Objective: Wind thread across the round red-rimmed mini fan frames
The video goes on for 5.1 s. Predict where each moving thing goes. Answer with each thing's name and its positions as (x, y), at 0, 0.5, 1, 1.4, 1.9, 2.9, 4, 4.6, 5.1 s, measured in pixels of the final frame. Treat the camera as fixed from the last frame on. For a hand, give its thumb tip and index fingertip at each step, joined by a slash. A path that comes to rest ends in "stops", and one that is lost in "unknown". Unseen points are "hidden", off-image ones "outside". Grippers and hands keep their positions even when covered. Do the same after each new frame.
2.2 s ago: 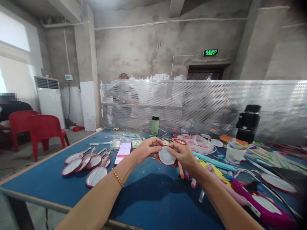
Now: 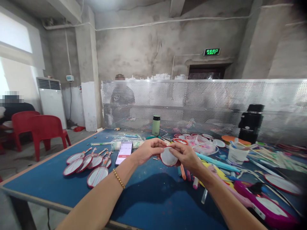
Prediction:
left hand: (168, 151)/(166, 146) (165, 152)/(165, 149) (166, 151)/(164, 148) (166, 151)/(165, 148) (165, 151)/(164, 149) (167, 150)/(164, 148) (163, 148)/(165, 147) (161, 149)/(162, 151) (165, 153)/(163, 157)

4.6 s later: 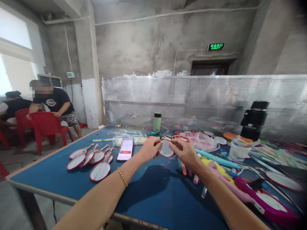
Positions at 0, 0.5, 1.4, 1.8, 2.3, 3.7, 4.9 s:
round white mini fan frame with red rim: (166, 149) (169, 153) (164, 154) (164, 155) (161, 153) (164, 158) (165, 159)
left hand: (162, 145)/(163, 148) (166, 149)/(164, 153) (164, 150)/(163, 151) (165, 152)/(163, 152) (162, 150)/(161, 150) (165, 154)/(163, 153) (166, 151)/(165, 152)
right hand: (170, 144)/(168, 144) (171, 145)/(167, 146) (188, 136)/(185, 139) (178, 145)/(180, 147) (178, 147)/(180, 143) (175, 147)/(178, 149) (174, 145)/(174, 146)

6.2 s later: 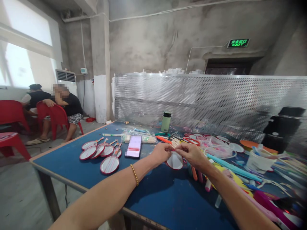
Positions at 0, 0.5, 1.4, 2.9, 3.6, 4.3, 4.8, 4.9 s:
round white mini fan frame with red rim: (175, 160) (175, 159) (171, 152) (165, 143) (165, 143) (165, 142) stops
left hand: (170, 155)/(177, 152) (170, 153)/(177, 150) (166, 145)/(174, 144) (162, 137)/(165, 136) (165, 134)/(164, 135) (164, 133)/(163, 134) (160, 137)/(164, 135) (162, 135)/(164, 134)
right hand: (176, 150)/(175, 153) (176, 148)/(178, 152) (178, 149)/(183, 154) (168, 157)/(165, 158) (168, 157)/(163, 154) (169, 156)/(163, 153) (170, 154)/(163, 150) (170, 153)/(164, 150)

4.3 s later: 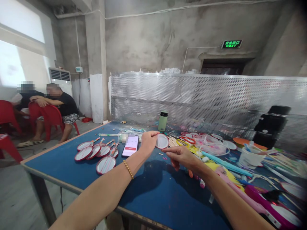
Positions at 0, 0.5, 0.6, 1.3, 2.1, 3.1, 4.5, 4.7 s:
round white mini fan frame with red rim: (162, 141) (160, 139) (160, 139) (161, 140) (169, 143) (173, 141) (174, 141) (175, 139)
left hand: (160, 132)/(160, 133) (157, 136)/(161, 133) (158, 134)/(160, 133) (159, 136)/(162, 134) (167, 142)/(171, 137) (174, 150)/(174, 140) unknown
right hand: (165, 155)/(160, 151) (166, 152)/(160, 149) (166, 152)/(160, 148) (168, 147)/(169, 151) (171, 144)/(174, 147) (175, 143)/(179, 146) (176, 143)/(179, 146) (178, 142)/(182, 145)

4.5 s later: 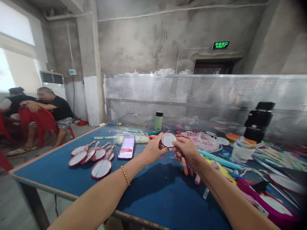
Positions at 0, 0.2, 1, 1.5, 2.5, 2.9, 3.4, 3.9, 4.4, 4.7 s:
right hand: (171, 142)/(174, 144) (172, 141)/(176, 143) (173, 141)/(176, 144) (172, 142)/(176, 144) (173, 141)/(176, 143) (172, 142)/(176, 143) (173, 141)/(176, 144) (172, 141)/(175, 143) (167, 143)/(170, 144) (166, 145)/(167, 146)

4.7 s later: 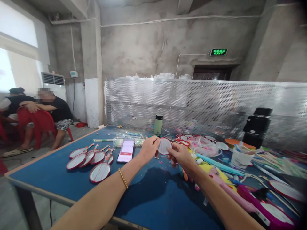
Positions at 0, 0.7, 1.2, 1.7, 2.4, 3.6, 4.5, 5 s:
round white mini fan frame with red rim: (165, 146) (161, 148) (163, 156) (164, 156) stops
left hand: (160, 140)/(161, 147) (156, 144)/(159, 148) (159, 150)/(160, 154) stops
right hand: (165, 149)/(167, 150) (183, 143)/(182, 146) (184, 155)/(185, 151) unknown

